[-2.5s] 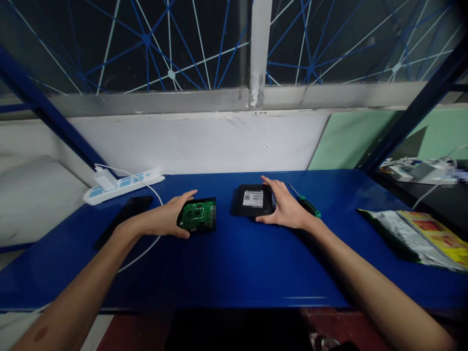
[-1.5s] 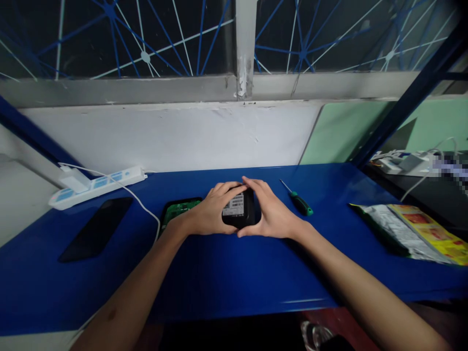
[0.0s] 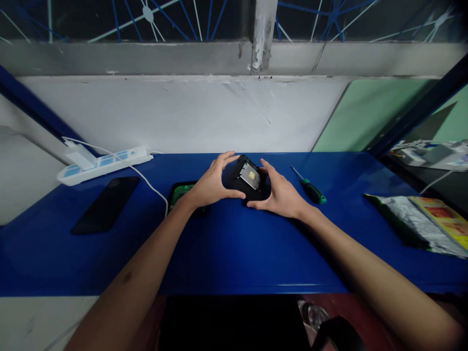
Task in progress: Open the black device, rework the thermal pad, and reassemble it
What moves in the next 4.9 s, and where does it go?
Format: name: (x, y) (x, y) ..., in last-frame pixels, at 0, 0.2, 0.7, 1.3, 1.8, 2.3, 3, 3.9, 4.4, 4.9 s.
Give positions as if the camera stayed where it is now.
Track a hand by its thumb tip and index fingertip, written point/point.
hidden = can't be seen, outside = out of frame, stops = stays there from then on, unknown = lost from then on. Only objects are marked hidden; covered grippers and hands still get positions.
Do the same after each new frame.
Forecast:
black device cover with metal plate: (248, 178) (247, 178) (248, 181) (231, 168) (242, 191) (253, 213) stops
small screwdriver with clear and red handle: hidden hidden hidden (278, 194) (282, 177) (277, 174) (269, 180) (269, 181) (269, 183) (266, 185)
left hand: (244, 196)/(237, 153) (243, 193)/(235, 153) (242, 198)/(239, 156) (232, 190)/(220, 150) (241, 212)/(234, 166) (253, 240)/(249, 193) (259, 243)/(252, 193) stops
right hand: (247, 207)/(259, 158) (247, 205)/(259, 159) (250, 207)/(257, 160) (263, 178)/(266, 161) (279, 166)/(279, 152) (276, 169)/(285, 148) (267, 175)/(272, 156) (268, 172)/(271, 159) (264, 179)/(270, 163) (266, 180)/(267, 162)

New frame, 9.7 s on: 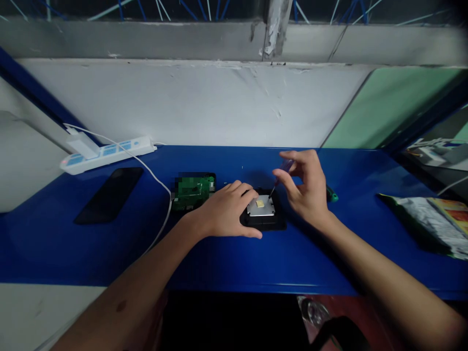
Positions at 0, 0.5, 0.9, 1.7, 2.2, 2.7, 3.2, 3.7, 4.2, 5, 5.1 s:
small screwdriver with clear and red handle: (281, 178) (280, 178) (280, 177) (281, 177) (281, 176) (282, 177) (282, 177) (285, 176) (276, 168) (283, 171) (284, 173)
left hand: (261, 238)/(257, 201) (262, 238)/(257, 200) (261, 238)/(257, 200) (261, 238)/(258, 201) (262, 238)/(258, 200) (262, 239)/(258, 201) (262, 238)/(258, 200) (261, 239)/(257, 201) (252, 200)/(246, 184) (252, 195)/(247, 182) (252, 194)/(247, 183)
right hand: (274, 172)/(280, 154) (280, 170)/(280, 153) (287, 168)/(283, 152) (290, 167)/(285, 151) (290, 167)/(283, 152) (278, 170)/(281, 157) (283, 168)/(282, 152) (296, 165)/(291, 145) (287, 165)/(288, 149) (293, 159)/(297, 145) (294, 158)/(299, 144)

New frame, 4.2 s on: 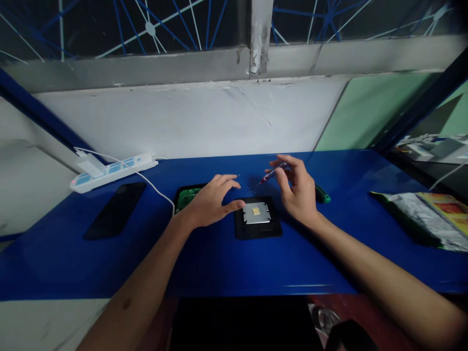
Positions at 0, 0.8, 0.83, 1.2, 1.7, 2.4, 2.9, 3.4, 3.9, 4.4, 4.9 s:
small screwdriver with clear and red handle: (268, 175) (274, 178) (276, 179) (274, 187) (272, 187) (271, 189) (272, 193) (273, 194) stops
left hand: (248, 206)/(242, 192) (249, 202)/(244, 190) (248, 201)/(244, 190) (260, 242)/(258, 208) (256, 249)/(254, 209) stops
right hand: (278, 172)/(277, 157) (282, 166)/(286, 153) (283, 166)/(287, 152) (272, 181)/(270, 169) (270, 182)/(267, 170) (267, 188)/(264, 175) (268, 186)/(265, 176) (270, 186)/(270, 180) (276, 183)/(276, 180) (280, 181)/(271, 179) (285, 181)/(270, 179)

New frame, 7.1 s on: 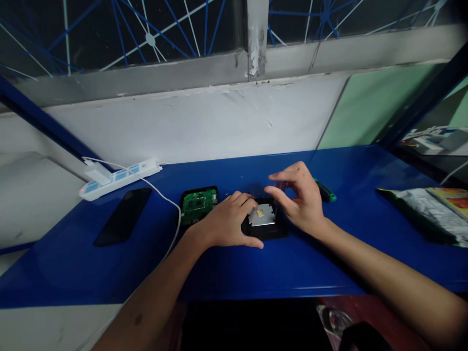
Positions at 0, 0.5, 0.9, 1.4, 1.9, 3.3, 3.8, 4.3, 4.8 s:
right hand: (267, 189)/(269, 180) (273, 187)/(272, 179) (276, 184)/(271, 172) (270, 188)/(271, 178) (274, 184)/(271, 176) (284, 176)/(280, 159) (278, 180)/(272, 166) stops

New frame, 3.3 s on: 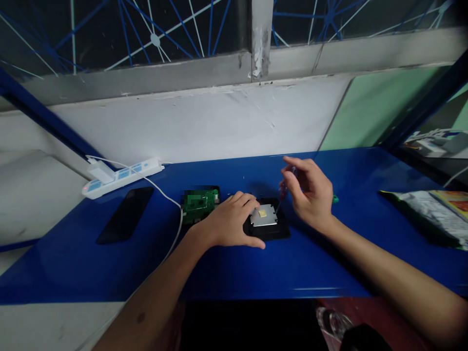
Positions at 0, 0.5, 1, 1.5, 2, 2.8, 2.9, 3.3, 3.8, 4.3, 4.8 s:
black device cover with metal plate: (265, 218) (266, 218) (266, 218) (265, 218) (266, 218) (264, 219) (264, 219) (264, 219) (264, 219) (275, 221) (276, 222)
small screwdriver with clear and red handle: (283, 191) (281, 195) (281, 196) (280, 196) (281, 196) (266, 186) (264, 186) (267, 180) (278, 187) (271, 195) (268, 198)
left hand: (266, 251)/(260, 212) (265, 251)/(260, 212) (266, 251)/(260, 212) (266, 251)/(260, 211) (265, 251)/(261, 212) (254, 209)/(248, 198) (254, 211)/(250, 201) (250, 205)/(247, 197) (261, 242)/(256, 207) (271, 249)/(266, 209) (272, 250)/(265, 211)
right hand: (286, 176)/(283, 160) (280, 181)/(275, 166) (281, 180)/(275, 168) (280, 181)/(274, 168) (281, 180)/(275, 168) (273, 180)/(279, 176) (271, 180)/(277, 177) (275, 174)/(282, 171) (284, 167)/(282, 161) (274, 180)/(276, 169) (272, 183)/(272, 174)

